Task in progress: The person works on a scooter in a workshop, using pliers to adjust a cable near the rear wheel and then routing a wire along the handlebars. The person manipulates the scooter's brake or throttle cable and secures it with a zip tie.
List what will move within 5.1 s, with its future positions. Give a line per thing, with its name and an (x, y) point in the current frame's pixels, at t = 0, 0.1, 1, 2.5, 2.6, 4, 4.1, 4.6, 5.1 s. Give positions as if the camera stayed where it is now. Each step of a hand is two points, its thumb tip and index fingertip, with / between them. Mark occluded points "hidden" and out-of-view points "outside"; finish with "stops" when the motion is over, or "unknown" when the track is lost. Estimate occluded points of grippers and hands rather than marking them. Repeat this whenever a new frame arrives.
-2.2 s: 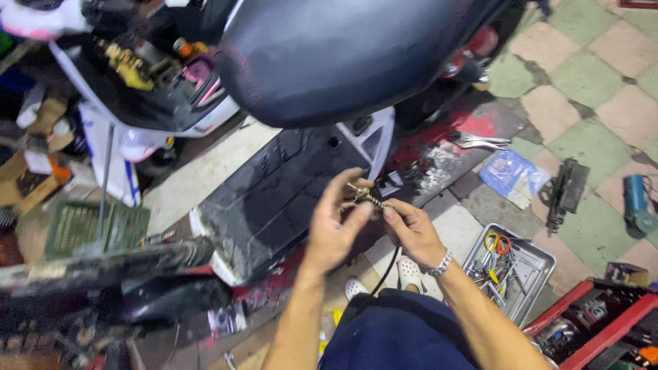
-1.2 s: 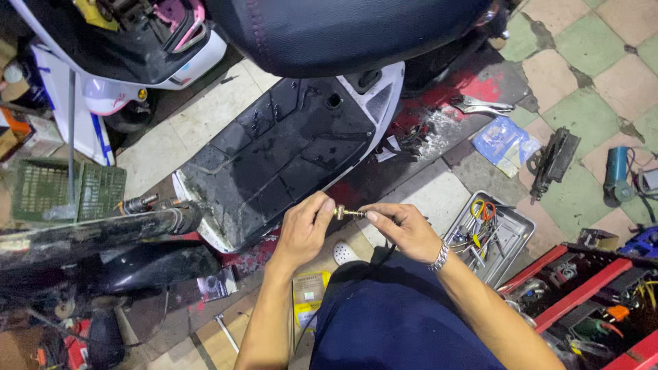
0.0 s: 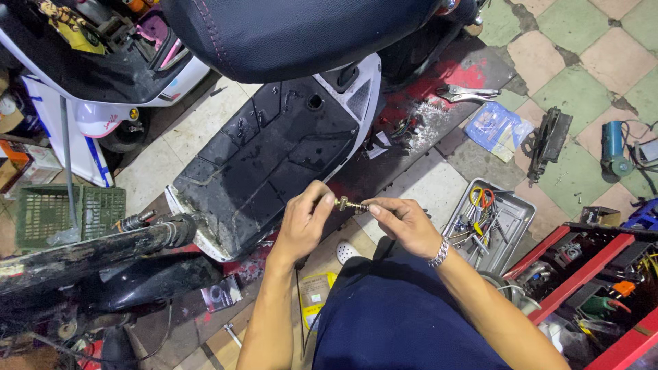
small cable adjuster nut: (333, 200) (333, 200) (335, 198) (331, 196) (330, 195) (332, 197) (328, 196) (329, 193) (322, 192)
left hand: (329, 196)/(328, 201) (330, 187)/(324, 201) (333, 185)/(326, 200) (321, 187)/(326, 195) (324, 189)/(326, 196) (338, 181)/(332, 195) (332, 178)/(331, 200) (340, 186)/(339, 189) (334, 186)/(332, 183)

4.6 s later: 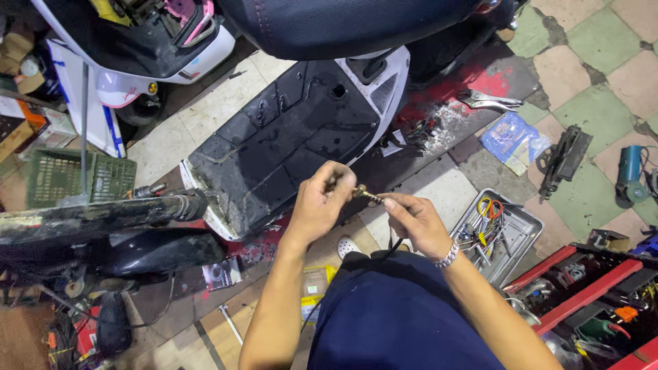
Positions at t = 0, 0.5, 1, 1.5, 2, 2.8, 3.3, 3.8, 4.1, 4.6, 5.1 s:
black brake cable with threaded metal end: (397, 245) (395, 244) (398, 242) (397, 241) (394, 242) (383, 242) (371, 259) (385, 217) (378, 221) (376, 230) (358, 242)
small metal coil spring: (374, 197) (374, 197) (376, 195) (378, 194) (380, 196) (402, 210) (319, 134) hidden hidden hidden hidden
small brass barrel pin: (361, 191) (361, 190) (362, 188) (365, 187) (354, 186) (333, 145) (317, 114) hidden hidden hidden hidden
small cable adjuster nut: (340, 184) (333, 182) (334, 181) (321, 182) hidden hidden hidden hidden hidden hidden hidden
left hand: (352, 178)/(351, 181) (347, 177)/(344, 174) (349, 179)/(345, 176) (339, 164)/(330, 187) (362, 192)/(358, 187) (384, 192)/(377, 177) (339, 132)/(345, 154) (309, 235)/(313, 239) (293, 215)/(296, 222) (308, 217)/(311, 219) (255, 212)/(252, 216)
right hand: (389, 203)/(376, 201) (388, 202)/(377, 202) (391, 200)/(378, 199) (393, 198)/(380, 198) (393, 200)/(378, 203) (377, 216)/(374, 228) (357, 213)/(363, 240) (410, 156)/(407, 177) (394, 165)/(393, 186) (393, 181)/(387, 196) (369, 190)/(362, 204)

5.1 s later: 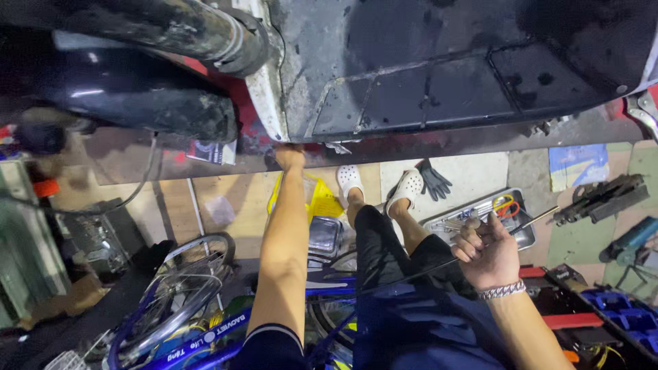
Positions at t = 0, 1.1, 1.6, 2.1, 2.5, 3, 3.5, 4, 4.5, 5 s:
black brake cable with threaded metal end: (437, 267) (616, 324) outside (608, 287) (554, 263) (569, 253) (554, 254) (593, 253) (594, 242) outside
scissors with red and yellow handles: (504, 207) (504, 207) (504, 207) (504, 207) (504, 207) (504, 207) (504, 207) (504, 207) (535, 259) (496, 270)
pair of black work gloves: (433, 181) (433, 181) (433, 181) (433, 181) (433, 181) (453, 236) (425, 241) (481, 278) (486, 287) (486, 287)
left hand: (300, 138)/(294, 140) (615, 332)/(608, 314) outside (610, 294)/(598, 301) (557, 266)/(551, 273) (573, 253)/(567, 258) (559, 256)/(553, 258) (598, 256)/(585, 257) (596, 248)/(588, 245) outside/(656, 265)
right hand: (493, 213)/(476, 227) outside outside (561, 288)/(553, 288) (506, 244)/(510, 233) (525, 220)/(535, 214) (490, 238)/(489, 234) (534, 282)/(551, 292) (584, 278)/(577, 266) (567, 291)/(566, 292)

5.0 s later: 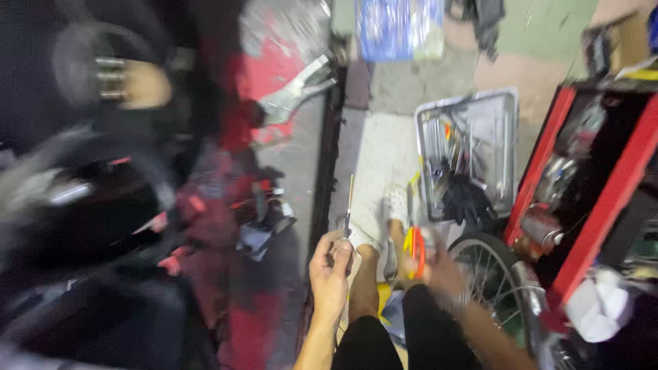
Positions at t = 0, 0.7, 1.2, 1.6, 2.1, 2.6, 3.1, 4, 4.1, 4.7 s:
black brake cable with threaded metal end: (347, 226) (317, 272) (293, 310) (279, 331) (288, 341) (282, 356) (292, 356) (300, 355) (302, 349) outside
scissors with red and yellow handles: (413, 245) (393, 268) (342, 241) (336, 237) (341, 224) (341, 224) (348, 221) (382, 219) (374, 220) (365, 230)
left hand: (346, 245)/(348, 237) (319, 290)/(314, 273) (297, 327)/(298, 300) (280, 345)/(276, 314) (288, 360)/(283, 338) outside/(275, 348) outside/(287, 349) outside outside (220, 274)/(231, 274)
right hand: (413, 258)/(427, 235) (354, 351)/(384, 318) (317, 343)/(332, 311) (307, 337)/(316, 319) (308, 318)/(327, 292) (308, 308)/(322, 287) (310, 315)/(324, 291) (313, 330)/(323, 305) (309, 328)/(324, 303) (307, 338)/(313, 334)

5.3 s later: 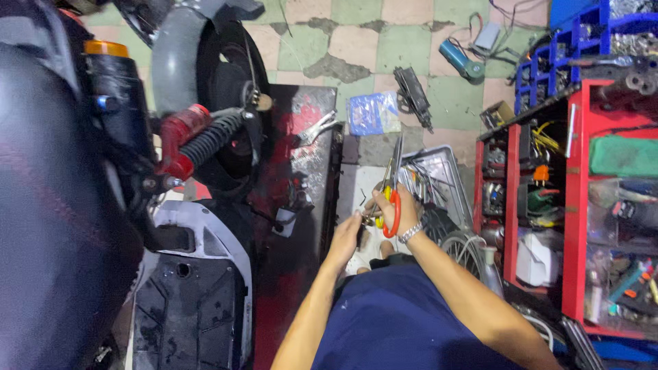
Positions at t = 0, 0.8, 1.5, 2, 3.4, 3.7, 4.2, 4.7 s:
black brake cable with threaded metal end: (362, 228) (294, 277) (316, 169) (287, 137) (286, 130) (287, 139) (287, 161) (285, 136)
scissors with red and yellow handles: (391, 197) (314, 251) (311, 240) stops
left hand: (360, 214)/(369, 219) (295, 282)/(299, 279) (309, 169)/(310, 173) (288, 138)/(287, 161) (288, 131)/(286, 145) (293, 150)/(293, 158) (294, 167)/(297, 175) (287, 139)/(285, 153)
right hand: (373, 193)/(381, 194) (308, 274)/(300, 254) (316, 148)/(317, 155) (298, 114)/(295, 113) (286, 106)/(286, 108) (290, 125)/(290, 126) (285, 146)/(287, 145) (287, 115)/(283, 115)

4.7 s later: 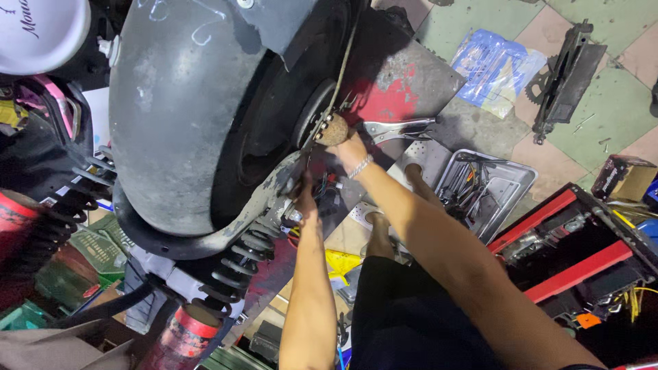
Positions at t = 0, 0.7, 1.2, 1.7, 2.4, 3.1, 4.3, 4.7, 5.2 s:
black brake cable with threaded metal end: (308, 162) (311, 175) (309, 171) (308, 203) (234, 320) (241, 315) (220, 363) (229, 340) (230, 339)
left hand: (307, 174)/(301, 176) (298, 205)/(298, 207) (298, 201)/(296, 203) (298, 199)/(290, 190) (236, 335)/(246, 328) (233, 311)/(240, 313) (210, 336)/(212, 333) (214, 320)/(218, 317) (206, 312)/(207, 305)
right hand: (325, 136)/(322, 127) (342, 125)/(339, 124) (336, 115)/(332, 109) (303, 196)/(308, 192) (250, 220)/(248, 220) (228, 313)/(233, 305) (232, 321)/(224, 322) (221, 332)/(217, 324) (220, 321)/(209, 314)

